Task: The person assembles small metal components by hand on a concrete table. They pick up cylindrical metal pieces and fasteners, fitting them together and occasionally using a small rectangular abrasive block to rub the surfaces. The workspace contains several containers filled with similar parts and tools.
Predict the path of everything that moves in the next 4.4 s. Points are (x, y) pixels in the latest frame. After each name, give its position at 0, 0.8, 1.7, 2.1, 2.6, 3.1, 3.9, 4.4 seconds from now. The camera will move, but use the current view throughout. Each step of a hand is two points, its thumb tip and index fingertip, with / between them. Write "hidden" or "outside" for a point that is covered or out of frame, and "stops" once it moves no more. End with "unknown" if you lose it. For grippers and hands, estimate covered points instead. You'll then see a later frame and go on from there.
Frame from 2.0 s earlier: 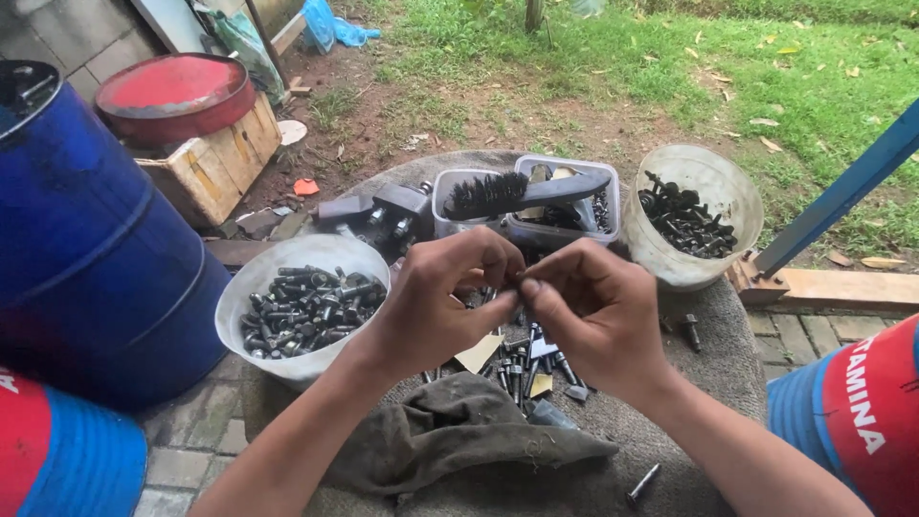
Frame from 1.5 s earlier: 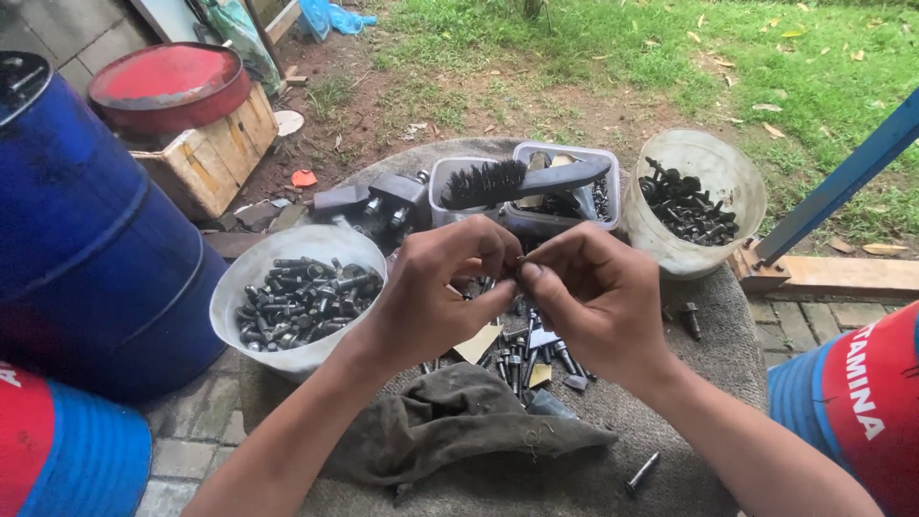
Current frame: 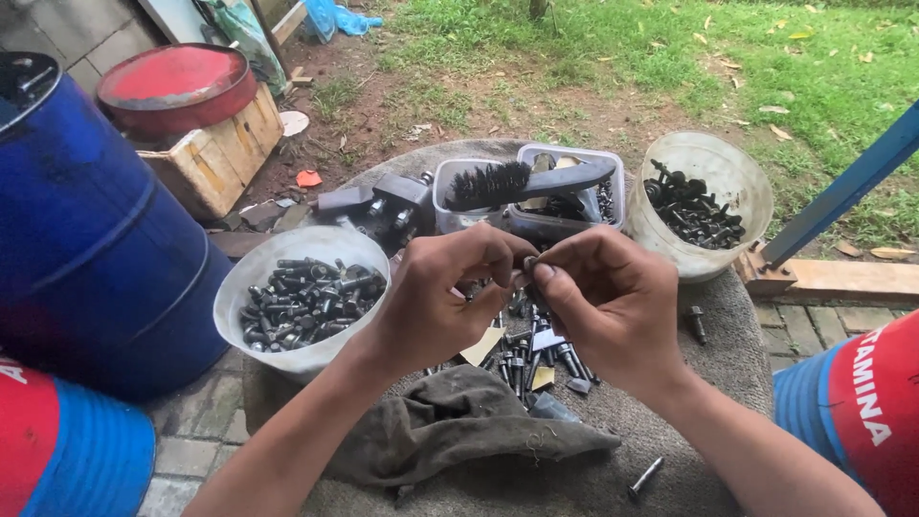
left hand: (514, 275)/(501, 286) (523, 278)/(492, 281) (523, 270)/(484, 286) (520, 265)/(481, 281) (527, 270)/(493, 294) (534, 278)/(494, 298) (520, 272)/(495, 282) (517, 270)/(516, 278)

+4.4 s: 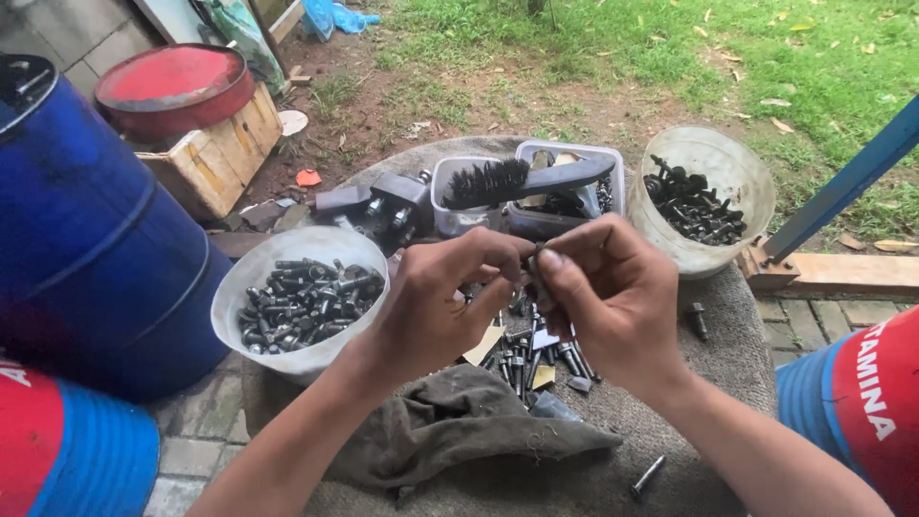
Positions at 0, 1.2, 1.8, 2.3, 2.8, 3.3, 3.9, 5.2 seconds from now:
small dark metal bolt: (524, 267) (509, 268) (514, 268) (515, 271) (520, 268) (522, 266) (521, 268) (496, 254)
dark olive rag: (459, 424) (459, 424) (459, 424) (459, 424) (459, 424) (459, 424) (459, 424) (469, 368)
small folded piece of sandpaper: (540, 253) (531, 259) (536, 260) (536, 265) (543, 263) (544, 267) (538, 272) hidden
left hand: (515, 271)/(513, 279) (516, 273)/(497, 267) (516, 273)/(508, 258) (517, 278)/(505, 263) (519, 275)/(515, 259) (518, 274)/(522, 256) (515, 275)/(519, 257) (491, 261)/(501, 235)
right hand: (552, 261)/(547, 256) (543, 265)/(537, 259) (544, 262)/(537, 261) (543, 273)/(534, 275) (549, 266)/(541, 267) (554, 271)/(542, 269) (544, 279)/(540, 273) (497, 332)/(498, 333)

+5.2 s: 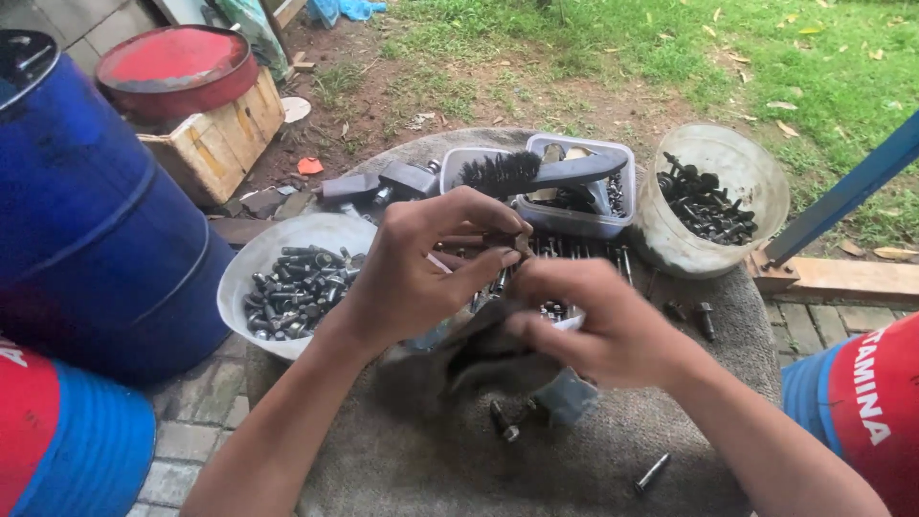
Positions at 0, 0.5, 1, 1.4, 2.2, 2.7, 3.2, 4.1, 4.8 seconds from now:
small dark metal bolt: (513, 244) (527, 263) (535, 263) (523, 245) (512, 232) (518, 234) (532, 261) (524, 252) (532, 218)
dark olive rag: (481, 359) (531, 332) (515, 400) (452, 444) stops
small folded piece of sandpaper: hidden hidden hidden hidden hidden (547, 252) (562, 264) (550, 257) (564, 230)
left hand: (507, 252)/(519, 225) (525, 268)/(519, 269) (526, 280)/(510, 252) (524, 257)/(521, 227) (518, 248)/(522, 224) (520, 253)/(518, 230) (541, 272)/(538, 256) (527, 260)/(540, 236) (531, 225)/(549, 207)
right hand: (510, 324)/(511, 325) (559, 263)/(572, 268) (522, 366)/(541, 360) (514, 280)/(526, 284) (532, 316)/(541, 312) (548, 268)/(535, 260) (560, 276)/(567, 258) (567, 281)/(570, 254) (576, 244)/(572, 216)

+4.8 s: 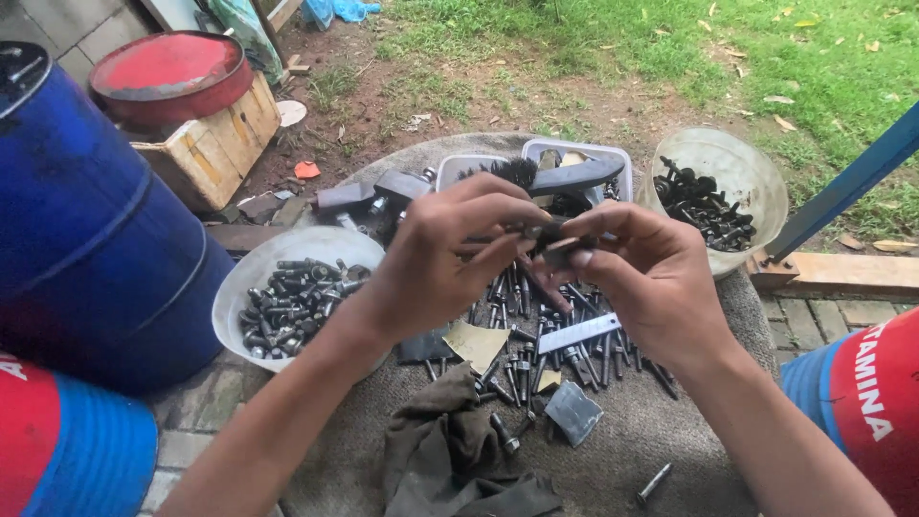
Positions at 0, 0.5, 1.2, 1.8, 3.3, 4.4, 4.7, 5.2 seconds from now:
small dark metal bolt: (526, 234) (507, 240) (524, 262) (524, 272) stops
small folded piece of sandpaper: (559, 246) (540, 228) (542, 248) (544, 271) (537, 264) stops
left hand: (525, 240)/(542, 223) (513, 254)/(508, 229) (527, 273)/(519, 249) (527, 287)/(524, 261) (524, 286)/(521, 264) stops
right hand: (571, 260)/(566, 231) (547, 229)/(546, 212) (540, 256)/(555, 255) (543, 271)/(548, 266) (535, 271)/(549, 272) (531, 277)/(529, 252) (539, 266)/(540, 247) (534, 271)/(540, 251)

